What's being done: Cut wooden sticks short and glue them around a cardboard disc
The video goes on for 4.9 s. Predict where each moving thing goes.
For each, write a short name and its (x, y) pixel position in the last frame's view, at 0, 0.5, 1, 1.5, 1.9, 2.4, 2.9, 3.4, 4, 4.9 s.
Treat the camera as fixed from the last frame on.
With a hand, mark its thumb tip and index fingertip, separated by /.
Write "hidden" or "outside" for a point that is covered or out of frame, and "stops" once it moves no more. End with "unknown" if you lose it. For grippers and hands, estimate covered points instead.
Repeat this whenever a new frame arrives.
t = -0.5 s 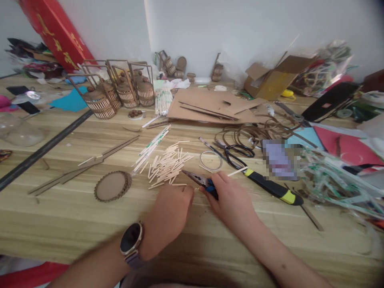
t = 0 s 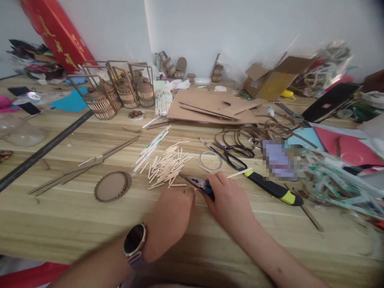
blue-handled needle-nose pliers: (205, 186) (229, 178) (209, 194) (209, 197) (207, 194) (199, 196) (236, 203) (222, 208) (221, 208) (219, 207)
thin wooden stick with its cut pieces: (220, 180) (218, 182) (209, 187) (208, 185) (196, 173) (200, 171) (200, 177) (209, 188) stops
left hand: (189, 193)/(189, 202) (199, 189)/(197, 202) (198, 190)/(198, 205) (199, 204)/(199, 214) (201, 189)/(199, 194) (201, 199)/(200, 197) (205, 191)/(203, 198) (211, 202)/(210, 212) (212, 204)/(210, 216) (210, 197)/(206, 211)
right hand: (204, 188)/(207, 187) (212, 181)/(216, 185) (207, 200)/(197, 187) (205, 203)/(191, 183) (196, 198)/(195, 175) (194, 202)/(192, 179) (224, 210)/(223, 213) (215, 224)/(208, 221) (217, 226)/(211, 223) (209, 221)/(207, 222)

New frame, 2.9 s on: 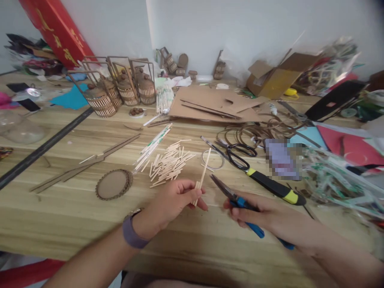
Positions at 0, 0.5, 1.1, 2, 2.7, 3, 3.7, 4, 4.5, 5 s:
blue-handled needle-nose pliers: (239, 202) (226, 208) (224, 207) (223, 206) (221, 205) (230, 190) (213, 184) (211, 184) (223, 185) (213, 192)
thin wooden stick with its cut pieces: (203, 176) (212, 187) (212, 188) (210, 187) (210, 188) (197, 162) (206, 186) (205, 186) (205, 192) (197, 201)
left hand: (208, 190)/(206, 197) (215, 201)/(213, 211) (215, 203)/(213, 216) (214, 196)/(209, 210) (213, 196)/(209, 209) (195, 178)/(195, 190) (192, 190)/(192, 196) (190, 190)/(190, 199) (203, 182)/(199, 199) (204, 194)/(202, 206)
right hand: (227, 210)/(225, 213) (219, 223)/(211, 220) (220, 225)/(213, 222) (212, 220)/(210, 221) (208, 215)/(204, 222) (217, 192)/(224, 200) (207, 183)/(212, 184) (205, 184)/(212, 185) (210, 188)/(212, 188) (208, 198)/(199, 184)

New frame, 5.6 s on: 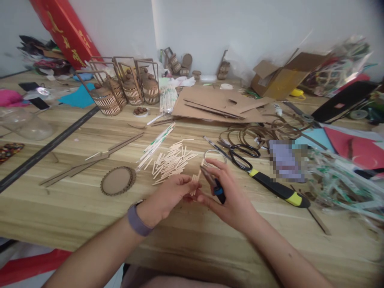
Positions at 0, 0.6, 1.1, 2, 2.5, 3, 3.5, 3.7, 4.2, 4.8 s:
blue-handled needle-nose pliers: (217, 189) (207, 190) (239, 209) (227, 207) (227, 207) (224, 206) (224, 206) (224, 206) (237, 191) (217, 189)
thin wooden stick with its cut pieces: (199, 175) (197, 180) (206, 187) (210, 197) (211, 196) (208, 194) (209, 195) (208, 195) (200, 173) (203, 191)
left hand: (206, 183)/(202, 193) (207, 186)/(204, 193) (210, 193)/(209, 200) (215, 204)/(214, 213) (215, 204)/(213, 215) (216, 198)/(211, 211) (217, 196)/(210, 209) (217, 196)/(210, 210) (202, 179)/(202, 192) (191, 194)/(197, 198)
right hand: (199, 193)/(200, 173) (194, 197)/(198, 173) (227, 219)/(227, 220) (216, 222)/(211, 217) (221, 226)/(220, 218) (210, 218)/(211, 219) (215, 221)/(214, 214) (213, 221)/(213, 214) (221, 189)/(218, 188) (211, 188)/(216, 190)

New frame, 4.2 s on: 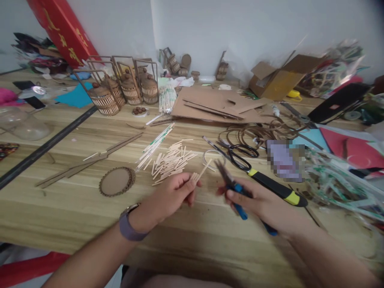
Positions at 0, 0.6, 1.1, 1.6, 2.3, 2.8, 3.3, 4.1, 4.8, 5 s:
blue-handled needle-nose pliers: (236, 190) (217, 189) (229, 184) (218, 188) (215, 195) (227, 186) (226, 184) (233, 178) (238, 178) (250, 172)
thin wooden stick with its cut pieces: (200, 174) (203, 191) (204, 189) (201, 193) (197, 188) (184, 167) hidden hidden hidden hidden
pair of chopsticks in green-printed wrapper: hidden hidden hidden hidden hidden hidden (159, 135) (158, 141) (201, 171) (221, 185)
left hand: (202, 180)/(202, 192) (191, 194)/(196, 198) (202, 190)/(200, 201) (211, 190)/(206, 204) (210, 186)/(208, 196) (188, 167)/(190, 174) (145, 142)/(155, 154) (145, 154)/(145, 156) unknown
right hand: (220, 189)/(218, 188) (211, 188)/(215, 190) (215, 186)/(221, 191) (206, 194)/(207, 188) (198, 200)/(200, 182) (209, 186)/(212, 181) (213, 185)/(216, 189) (218, 178)/(222, 186) (228, 172)/(219, 172) (241, 162)/(233, 168)

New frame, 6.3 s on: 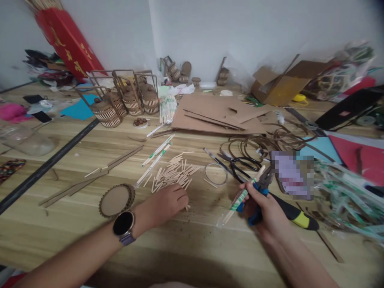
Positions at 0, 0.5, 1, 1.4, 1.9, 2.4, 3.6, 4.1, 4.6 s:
blue-handled needle-nose pliers: (257, 194) (254, 195) (248, 202) (246, 205) (229, 217) (330, 233) (216, 219) stops
pair of chopsticks in green-printed wrapper: (242, 198) (239, 200) (231, 207) (230, 210) (219, 209) (207, 209) (208, 212) stops
pile of short wooden sticks: (174, 173) (168, 171) (158, 170) stops
heap of empty plastic chopstick wrappers: (354, 200) (354, 200) (354, 200) (354, 200) (354, 200) (354, 200) (336, 194) (332, 178) (330, 179)
left hand: (185, 202)/(183, 207) (190, 191)/(186, 190) (212, 222)/(209, 244) (222, 234)/(219, 257) (217, 223)/(208, 245) (210, 228)/(206, 245) (211, 224)/(201, 239) stops
right hand: (245, 181)/(241, 186) (237, 186)/(237, 189) (233, 190)/(231, 195) (231, 194)/(226, 200) (212, 215)/(214, 216) (291, 219)/(288, 208) (346, 227)/(345, 185) (322, 198)/(323, 194) (319, 194)/(317, 187)

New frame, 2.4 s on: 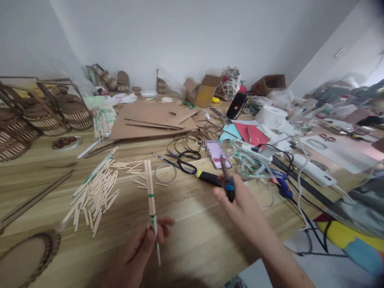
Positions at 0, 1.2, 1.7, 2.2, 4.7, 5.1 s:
blue-handled needle-nose pliers: (229, 186) (160, 216) stops
heap of empty plastic chopstick wrappers: (250, 162) (240, 159) (237, 150) (236, 150) (230, 134) (230, 134)
blue hot glue gun: (281, 182) hidden hidden hidden (258, 171) (257, 170)
right hand: (213, 187)/(213, 180) (249, 177)/(243, 152) (236, 164)/(236, 162) (235, 162)/(233, 158) (260, 184)/(264, 182) (258, 181)/(264, 176)

